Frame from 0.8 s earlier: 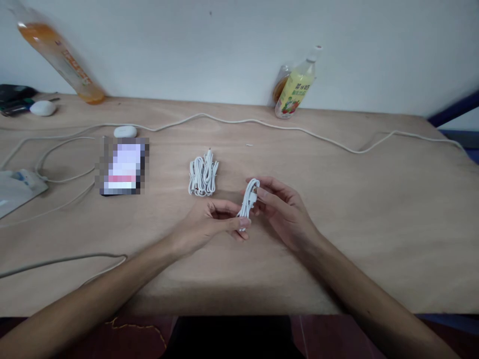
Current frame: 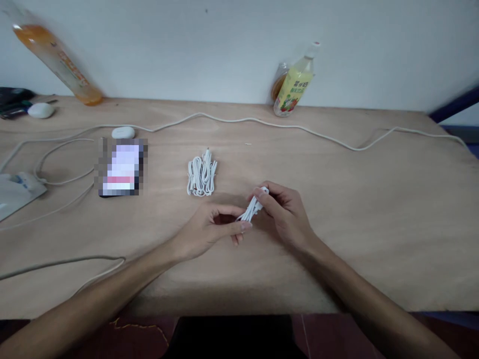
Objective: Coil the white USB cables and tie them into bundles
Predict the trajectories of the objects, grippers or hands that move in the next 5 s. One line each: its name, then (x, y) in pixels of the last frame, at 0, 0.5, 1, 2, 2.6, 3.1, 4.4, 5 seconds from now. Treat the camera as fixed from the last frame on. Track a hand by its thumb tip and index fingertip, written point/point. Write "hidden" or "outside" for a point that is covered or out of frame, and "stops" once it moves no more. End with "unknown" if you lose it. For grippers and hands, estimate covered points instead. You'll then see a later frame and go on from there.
coiled white USB cable: (253, 206) (251, 209) (252, 220) (256, 223) (249, 203) (248, 201) (243, 207) (243, 208)
left hand: (255, 226)/(257, 227) (258, 223)/(250, 239) (255, 215)/(250, 243) (260, 222)/(253, 246) (249, 213)/(251, 222) (248, 209)/(246, 207) (243, 212)/(241, 207) (243, 212)/(245, 205)
right hand: (251, 187)/(250, 206) (248, 192)/(248, 210) (250, 198)/(254, 218) (255, 195)/(262, 220) (245, 207)/(248, 188) (243, 204)/(243, 181) (246, 194)/(257, 220) (245, 194)/(259, 221)

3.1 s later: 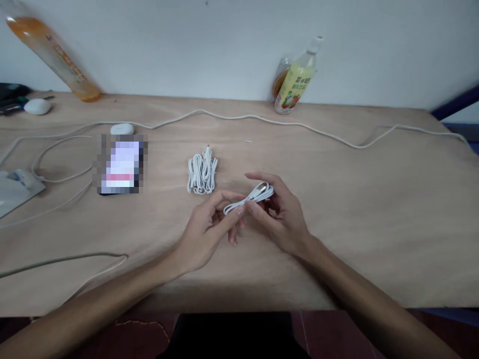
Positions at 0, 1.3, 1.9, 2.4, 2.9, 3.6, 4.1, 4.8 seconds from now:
coiled white USB cable: (249, 198) (243, 205) (243, 206) (241, 204) (247, 201) (251, 189) (279, 178) (284, 173)
left hand: (248, 207)/(247, 205) (244, 210)/(241, 205) (243, 210)/(246, 203) (242, 205)/(242, 202) (250, 208)/(245, 197) (247, 204)/(239, 194) (245, 205)/(239, 196) (252, 236)/(240, 290)
right hand: (244, 202)/(244, 178) (247, 191)/(258, 217) (245, 192)/(260, 219) (249, 193)/(249, 212) (249, 188)/(244, 188) (250, 183)/(247, 186) (273, 165)/(276, 175) (281, 175)/(282, 174)

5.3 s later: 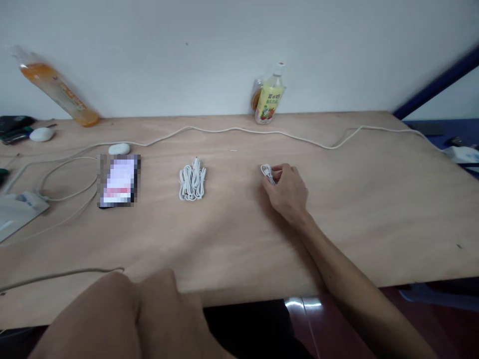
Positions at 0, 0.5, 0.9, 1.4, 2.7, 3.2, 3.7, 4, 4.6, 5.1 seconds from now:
coiled white USB cable: (268, 175) (267, 176) (259, 178) (268, 176) stops
coiled white USB cable: (196, 177) (196, 177) (196, 177) (196, 177) (196, 177) (196, 177) (196, 177) (196, 177) (196, 173) (218, 168)
right hand: (264, 176)/(270, 172) (266, 174)/(270, 178) (257, 180)/(262, 179) (268, 179)/(267, 176) (268, 177)/(273, 175) (269, 177)/(272, 175) (265, 178)/(264, 171) (260, 180)/(254, 178) (252, 184)/(246, 185) (232, 166)/(224, 174)

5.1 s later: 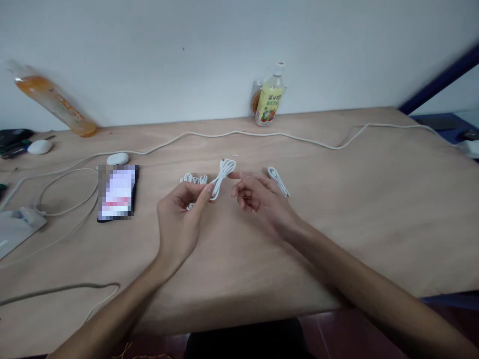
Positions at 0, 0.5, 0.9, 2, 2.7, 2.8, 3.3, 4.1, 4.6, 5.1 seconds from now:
coiled white USB cable: (222, 177) (242, 204) (231, 203) (220, 198) (222, 200) (222, 200) (223, 203) (221, 200) (222, 200) (215, 202)
left hand: (212, 185)/(212, 194) (235, 201)/(238, 208) (237, 204)/(238, 203) (228, 199)/(222, 202) (225, 199)/(223, 198) (225, 199)/(223, 198) (227, 199)/(227, 200) (224, 197)/(222, 196) (223, 199)/(222, 197) (208, 188)/(229, 194)
right hand: (236, 174)/(228, 181) (236, 180)/(231, 194) (239, 183)/(238, 188) (228, 202)/(229, 205) (228, 201)/(227, 205) (230, 199)/(227, 205) (234, 206)/(225, 214) (235, 200)/(235, 202) (230, 201)/(231, 204) (228, 204)/(229, 210)

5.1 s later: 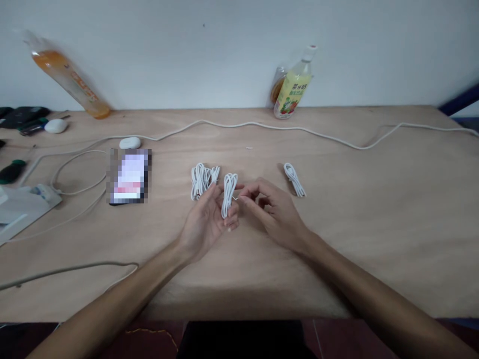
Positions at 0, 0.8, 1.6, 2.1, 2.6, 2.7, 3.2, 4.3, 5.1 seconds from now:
coiled white USB cable: (229, 194) (243, 226) (209, 191) (216, 199) (217, 198) (217, 198) (219, 200) (220, 204) (224, 208)
white twist tie: (234, 198) (233, 208) (244, 197) (245, 205) (243, 206) (242, 206) (246, 212) (248, 214) (253, 210)
left hand: (221, 180)/(243, 188) (231, 184)/(264, 199) (242, 192)/(223, 208) (249, 196)/(241, 210) (250, 200)/(237, 214) (249, 200)/(236, 215) (253, 209)/(235, 217) (258, 206)/(239, 225) (249, 206)/(246, 217)
right hand: (240, 198)/(241, 204) (236, 200)/(241, 207) (247, 187)/(251, 195) (243, 197)/(247, 203) (242, 201)/(247, 205) (242, 201)/(247, 205) (265, 219)/(246, 221) (260, 212)/(251, 214) (249, 211)/(252, 218)

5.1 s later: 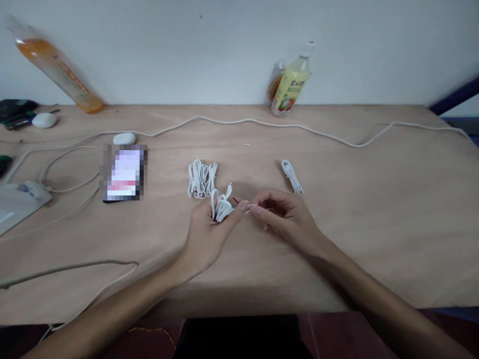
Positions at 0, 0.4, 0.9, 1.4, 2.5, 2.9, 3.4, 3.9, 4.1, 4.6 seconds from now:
coiled white USB cable: (222, 204) (220, 203) (223, 200) (224, 199) (227, 202) (231, 204) (231, 205) (226, 201) (225, 202) (222, 199)
left hand: (247, 202)/(244, 213) (251, 199)/(245, 208) (259, 207)/(248, 212) (257, 199)/(241, 216) (263, 209)/(240, 222) (243, 204)/(237, 216) (245, 205)/(238, 216) (248, 201)/(238, 217) (248, 201)/(238, 218) (256, 199)/(237, 221)
right hand: (247, 208)/(250, 214) (248, 204)/(254, 212) (251, 204)/(257, 210) (257, 204)/(256, 211) (267, 225)/(250, 226) (248, 204)/(253, 218) (247, 206)/(255, 216) (249, 206)/(253, 212) (248, 207)/(254, 212) (249, 207)/(252, 209)

